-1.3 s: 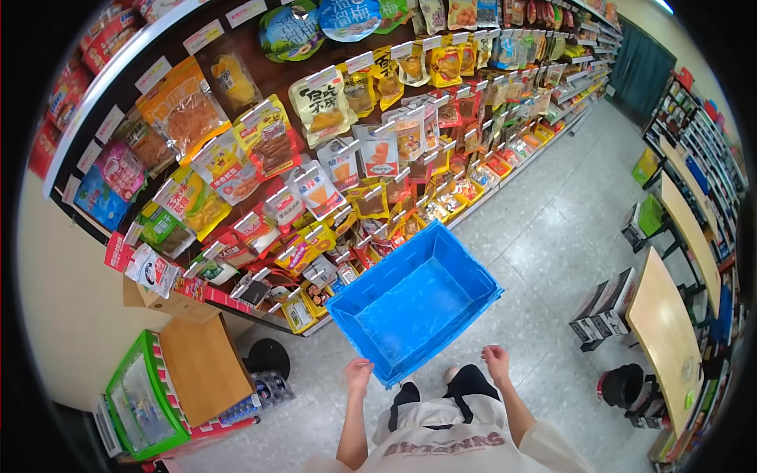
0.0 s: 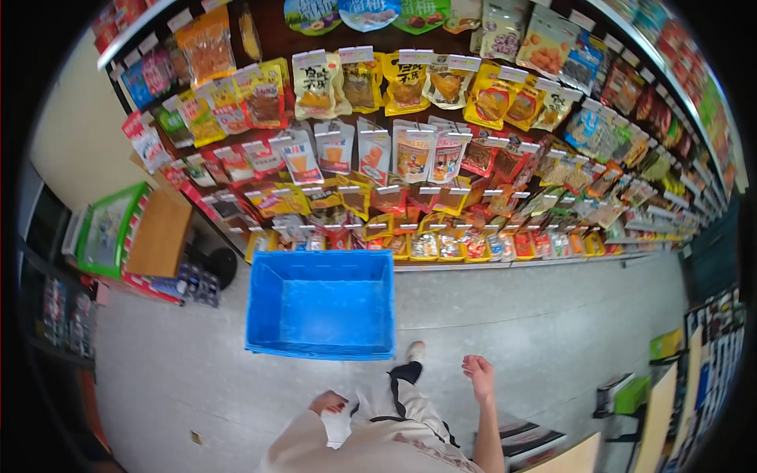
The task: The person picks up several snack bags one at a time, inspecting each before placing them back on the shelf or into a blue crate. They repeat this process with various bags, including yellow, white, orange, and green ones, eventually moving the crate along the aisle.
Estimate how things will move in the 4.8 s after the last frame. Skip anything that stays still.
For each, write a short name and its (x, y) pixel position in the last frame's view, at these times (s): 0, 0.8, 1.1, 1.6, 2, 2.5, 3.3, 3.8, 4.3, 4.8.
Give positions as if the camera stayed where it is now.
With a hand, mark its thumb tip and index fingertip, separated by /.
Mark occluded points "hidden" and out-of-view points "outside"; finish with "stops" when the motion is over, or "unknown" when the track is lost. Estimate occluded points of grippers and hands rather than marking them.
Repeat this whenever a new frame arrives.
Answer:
yellow snack bag with clear window: (361, 85) (361, 85) (361, 85) (359, 77) (366, 87) (361, 95) (352, 95) (344, 118) (362, 253) (357, 303)
left hand: (349, 401)/(344, 406) (405, 215)/(409, 218) (376, 111)/(372, 112) (369, 109)/(367, 113) (367, 113)/(365, 117) (356, 117)/(346, 121) (349, 116)/(344, 112) (335, 143)/(330, 138) (352, 278)/(350, 277) (355, 323)/(349, 323)
right hand: (472, 356)/(465, 359) (424, 180)/(421, 177) (388, 96)/(393, 81) (369, 86)/(370, 82) (382, 76)/(381, 75) (380, 71)/(377, 78) (373, 78)/(366, 84) (368, 108)/(359, 112) (380, 251)/(377, 252) (369, 306)/(370, 310)

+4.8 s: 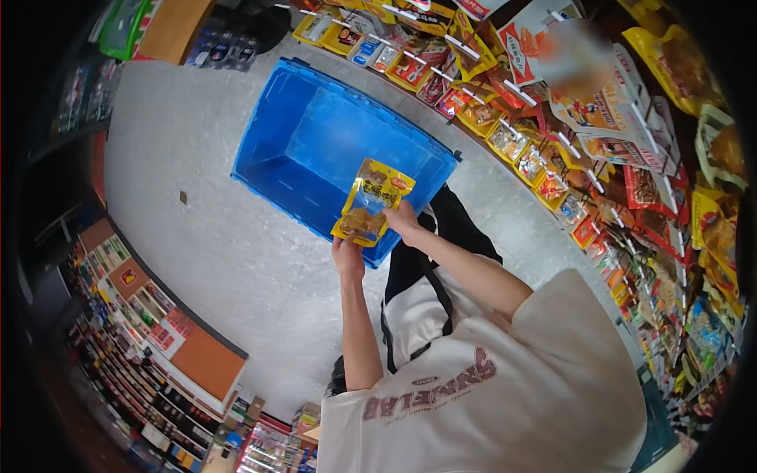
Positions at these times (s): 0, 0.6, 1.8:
yellow snack bag with clear window: (371, 203) (396, 167) (396, 208)
left hand: (353, 228)/(348, 218) (379, 186)/(376, 181) (375, 202)/(374, 181)
right hand: (386, 208)/(385, 209) (401, 173)/(408, 175) (524, 95)/(542, 74)

